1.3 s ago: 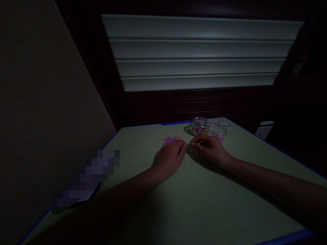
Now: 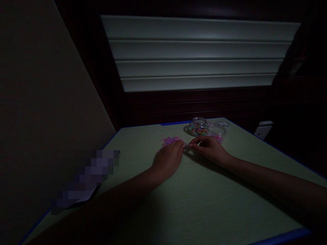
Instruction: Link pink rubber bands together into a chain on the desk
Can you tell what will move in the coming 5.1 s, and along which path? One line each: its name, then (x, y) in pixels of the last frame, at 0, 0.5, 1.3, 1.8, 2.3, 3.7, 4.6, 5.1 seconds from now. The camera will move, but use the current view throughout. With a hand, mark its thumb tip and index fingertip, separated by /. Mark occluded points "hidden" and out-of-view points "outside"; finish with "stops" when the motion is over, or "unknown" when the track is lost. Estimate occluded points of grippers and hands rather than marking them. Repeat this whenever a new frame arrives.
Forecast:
small pink rubber band: (186, 145) (190, 145) (215, 125) hidden hidden hidden hidden hidden
right hand: (192, 145)/(191, 147) (195, 146)/(193, 146) (219, 125)/(219, 127) (219, 126)/(220, 128) (202, 139)/(200, 138) (186, 149)/(187, 150) (191, 145)/(189, 145) (193, 143)/(190, 144)

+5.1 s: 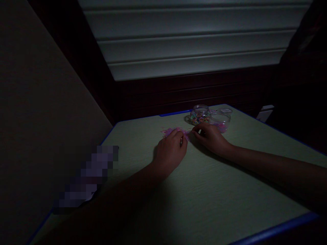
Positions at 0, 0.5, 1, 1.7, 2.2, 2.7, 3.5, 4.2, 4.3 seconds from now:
left hand: (185, 138)/(184, 140) (187, 138)/(186, 134) (186, 138)/(187, 136) (186, 138)/(186, 138) (185, 138)/(186, 137) (186, 139)/(184, 133) (186, 136)/(187, 137) stops

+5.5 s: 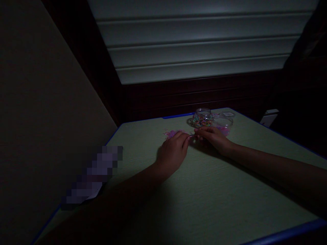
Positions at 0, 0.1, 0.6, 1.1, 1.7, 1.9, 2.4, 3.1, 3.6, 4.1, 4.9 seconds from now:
small pink rubber band: (192, 135) (192, 135) (191, 136) (190, 135) (189, 136) (189, 136) (189, 136) (192, 135) (202, 133) (224, 118) hidden
right hand: (197, 131)/(198, 138) (196, 132)/(197, 138) (195, 134)/(195, 137) (195, 134)/(194, 136) (195, 135)/(193, 136) (194, 135)/(193, 136) (195, 134)/(194, 136) (199, 136)/(196, 137) (209, 135)/(204, 136) (229, 118)/(225, 118) (224, 122)/(220, 121)

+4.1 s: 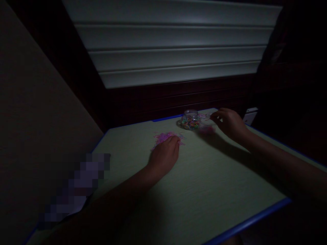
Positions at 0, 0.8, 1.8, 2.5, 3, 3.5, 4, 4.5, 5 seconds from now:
right hand: (214, 118)/(211, 119) (209, 122)/(206, 122) (187, 145)/(185, 143) (187, 143)/(186, 144) (186, 142)/(185, 144) (190, 138)/(188, 140) (191, 141)/(187, 142) (190, 140)/(187, 142) (189, 137)/(189, 142)

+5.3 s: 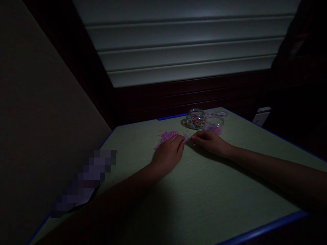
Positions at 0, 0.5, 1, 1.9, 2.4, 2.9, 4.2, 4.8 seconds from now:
small pink rubber band: (188, 140) (188, 140) (189, 140) (189, 140) (189, 141) (189, 141) (190, 142) (204, 125)
right hand: (193, 137)/(194, 144) (193, 139)/(192, 143) (194, 140)/(192, 143) (194, 139)/(192, 142) (193, 140)/(191, 142) (194, 141)/(191, 142) (194, 140)/(193, 143) (209, 125)/(205, 127)

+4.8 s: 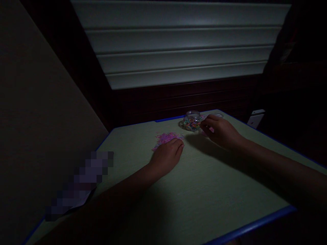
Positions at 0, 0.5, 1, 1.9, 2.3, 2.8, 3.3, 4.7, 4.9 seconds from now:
small pink rubber band: (200, 127) (210, 122) hidden hidden hidden hidden hidden hidden hidden
small pink rubber band: hidden hidden hidden hidden hidden hidden (189, 136) (184, 140) (183, 141)
right hand: (205, 127)/(201, 129) (215, 120)/(212, 122) (207, 126)/(203, 126) (189, 140)/(188, 141) (190, 139)/(189, 141) (193, 138)/(192, 141) (193, 137)/(191, 138) (190, 136)/(190, 142) (188, 141)/(188, 145)

